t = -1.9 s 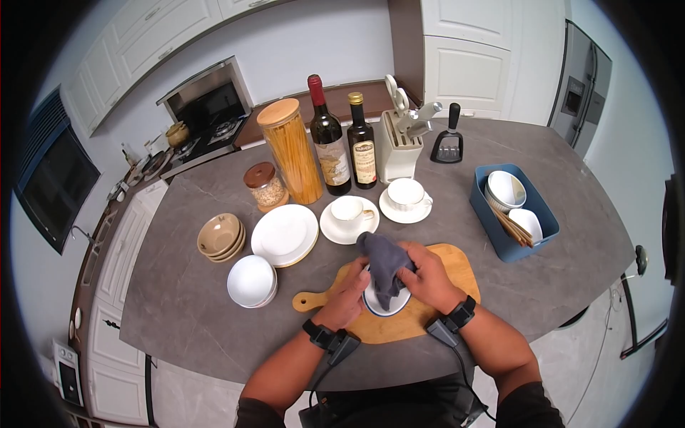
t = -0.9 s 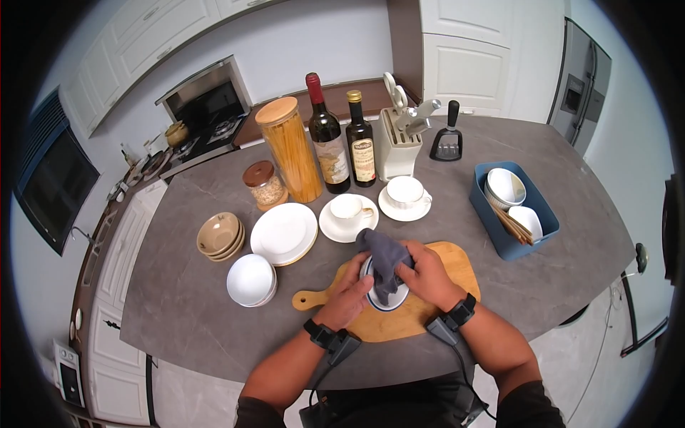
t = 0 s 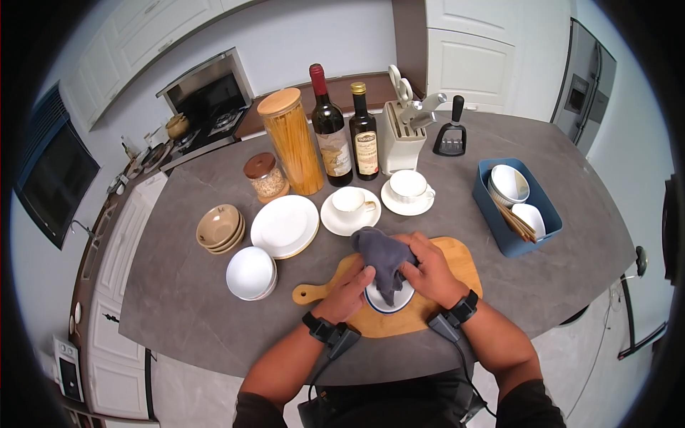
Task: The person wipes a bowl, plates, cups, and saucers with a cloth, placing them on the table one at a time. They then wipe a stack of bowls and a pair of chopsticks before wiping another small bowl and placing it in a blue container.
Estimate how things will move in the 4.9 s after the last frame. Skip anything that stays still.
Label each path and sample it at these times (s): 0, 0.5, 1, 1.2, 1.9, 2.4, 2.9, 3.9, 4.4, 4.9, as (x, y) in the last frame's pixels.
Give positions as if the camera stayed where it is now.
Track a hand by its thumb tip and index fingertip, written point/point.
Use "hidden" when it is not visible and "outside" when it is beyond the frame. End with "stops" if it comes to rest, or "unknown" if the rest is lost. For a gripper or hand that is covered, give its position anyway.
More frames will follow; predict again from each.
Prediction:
dark gray cloth: (383, 257) (384, 240) (390, 254) (394, 268) (410, 251) (410, 254) (407, 277) (416, 262) (411, 267) (411, 265)
white bowl with dark blue rim: (389, 289) (381, 270) (381, 268) (381, 267) (374, 264) (382, 273) (373, 265) (380, 273) (370, 264) (373, 263)
left hand: (371, 267)/(383, 246) (370, 266)/(371, 237) (374, 268)/(374, 240) (377, 269)/(376, 240) (352, 256)/(370, 248) (360, 255)/(376, 258) (355, 249)/(366, 254) (368, 259)/(375, 258) (359, 253)/(368, 252) (362, 253)/(371, 254)
right hand: (401, 263)/(395, 241) (394, 265)/(392, 244) (395, 286)/(385, 273) (399, 285)/(390, 274) (399, 264)/(395, 251) (395, 276)/(389, 259) (392, 285)/(386, 267) (381, 251)/(377, 226) (385, 269)/(380, 233) (384, 270)/(381, 232)

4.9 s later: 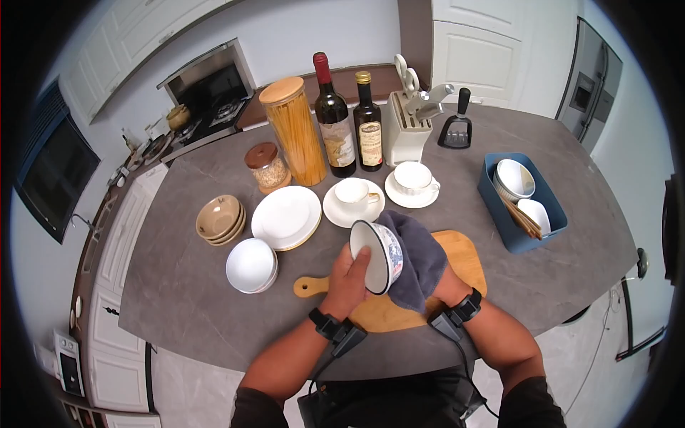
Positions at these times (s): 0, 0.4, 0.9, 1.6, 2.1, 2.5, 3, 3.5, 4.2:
dark gray cloth: (416, 259) (411, 276) (414, 282) (400, 276) (402, 276) (403, 277) (404, 269) (402, 273) (396, 276)
white bowl with dark blue rim: (377, 257) (375, 253) (378, 248) (235, 263) (246, 263) stops
left hand: (366, 246)/(374, 247) (365, 245)/(372, 247) (360, 246)/(368, 250) (216, 259)/(214, 273) (232, 258)/(223, 271) (231, 257)/(220, 275) (349, 267)/(329, 252) (404, 270)/(395, 242) (394, 267)/(387, 245)
right hand: (389, 264)/(386, 225) (387, 282)/(387, 241) (388, 281)/(386, 245) (388, 276)/(383, 248) (388, 275)/(383, 249) (391, 277)/(388, 250) (393, 275)/(390, 254) (398, 272)/(396, 254) (393, 271)/(387, 257)

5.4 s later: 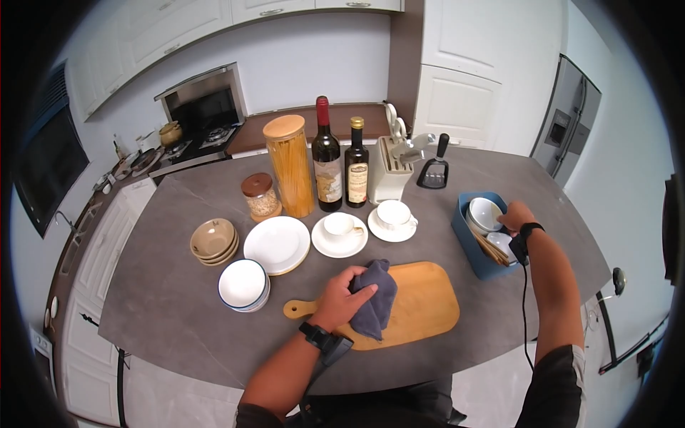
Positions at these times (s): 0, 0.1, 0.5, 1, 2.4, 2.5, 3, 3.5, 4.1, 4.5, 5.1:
dark gray cloth: (374, 300) (374, 298) (374, 298) (371, 297) (361, 287) (361, 286) (361, 285) (381, 249) (360, 264) (367, 268) (388, 277)
white bowl with blue wave pattern: (486, 214) (485, 214) (485, 216) (496, 198) (382, 297) (382, 297) (382, 297) (395, 281) (376, 295) (381, 301) (382, 301)
left hand: (374, 287)/(370, 275) (375, 287)/(371, 275) (375, 287)/(369, 274) (370, 282)/(367, 273) (365, 288)/(366, 272) (362, 287)/(361, 269) (351, 273)/(347, 267) (352, 270)/(354, 269) (360, 281)/(371, 267) (369, 289)/(375, 271) (373, 292)/(377, 270)
right hand: (503, 219)/(510, 226) (502, 221)/(508, 226) (504, 220)/(505, 225) (515, 198)/(513, 201) (377, 276)/(375, 256) (369, 284)/(363, 262) (378, 283)/(375, 262) (401, 269)/(403, 254) (388, 272)/(390, 242) (388, 274)/(389, 255) (388, 283)/(399, 256)

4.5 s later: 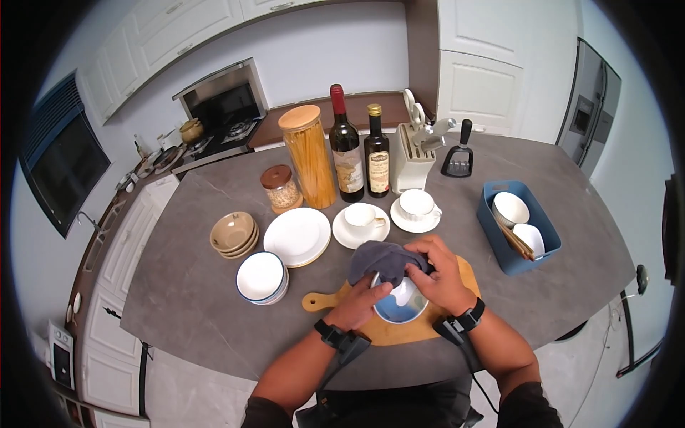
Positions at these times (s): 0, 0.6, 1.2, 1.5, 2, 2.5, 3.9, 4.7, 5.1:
dark gray cloth: (385, 261) (407, 271) (411, 271) (407, 274) (406, 275) (406, 275) (412, 268) stops
right hand: (408, 268)/(408, 248) (407, 278)/(419, 249) (412, 273)/(414, 262) (410, 277)/(412, 261) (410, 278)/(411, 263) (411, 276)/(412, 262) stops

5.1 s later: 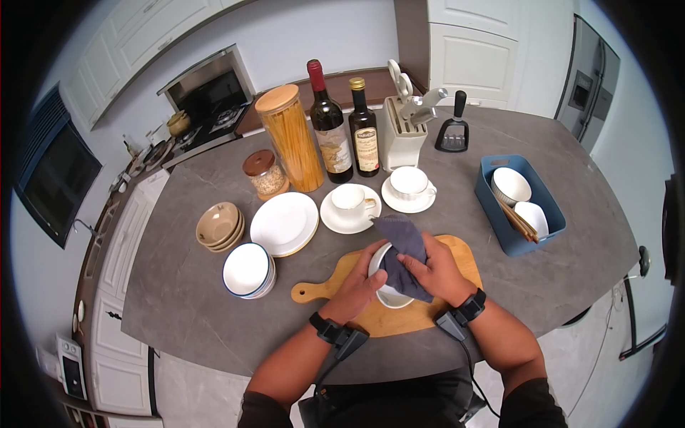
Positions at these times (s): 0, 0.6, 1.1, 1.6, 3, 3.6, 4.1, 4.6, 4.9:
dark gray cloth: (402, 256) (402, 258) (406, 252) (404, 250) (396, 250) (385, 260) (425, 225) (411, 243) (395, 249)
white bowl with blue wave pattern: (393, 277) (394, 283) (395, 272) (393, 269) (388, 268) (393, 265) (382, 259) (390, 278) (399, 300)
left hand: (384, 275)/(387, 240) (385, 277)/(386, 244) (390, 277)/(385, 236) (386, 275)/(386, 238) (386, 271)/(378, 238) (380, 267)/(380, 243) (358, 261)/(377, 243) (374, 268)/(392, 249) (382, 289)/(399, 281)
right hand: (403, 258)/(405, 242) (405, 262)/(405, 246) (404, 253)/(407, 239) (404, 253)/(406, 240) (404, 261)/(406, 236) (392, 291)/(400, 282) (427, 231)/(423, 225) (425, 239)/(396, 251) (410, 253)/(390, 266)

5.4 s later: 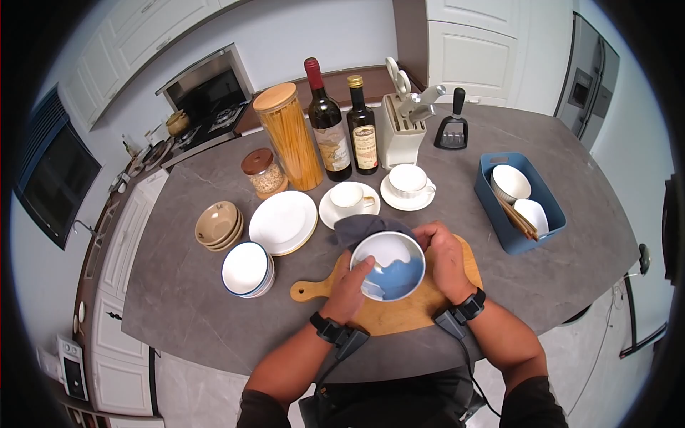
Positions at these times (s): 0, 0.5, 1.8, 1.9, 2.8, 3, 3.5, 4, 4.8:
dark gray cloth: (367, 229) (366, 233) (361, 246) (361, 246) (361, 243) (356, 243) (376, 266) (380, 277) hidden
white bowl with blue wave pattern: (387, 266) (392, 270) (391, 277) (391, 276) (406, 260) (408, 254) (333, 232) (235, 256) (234, 267)
left hand: (369, 258)/(372, 243) (354, 248)/(363, 240) (360, 274)/(384, 247) (361, 275)/(383, 242) (392, 278)/(385, 238) (386, 273)/(382, 237) (385, 272)/(386, 259) (384, 279)/(381, 247) (387, 272)/(390, 255)
right hand: (431, 235)/(415, 234) (405, 250)/(402, 245) (397, 259)/(392, 237) (397, 260)/(393, 236) (412, 242)/(412, 236) (414, 239)/(412, 233) (341, 212)/(344, 215) (242, 245)/(258, 244) (245, 236)/(275, 236)

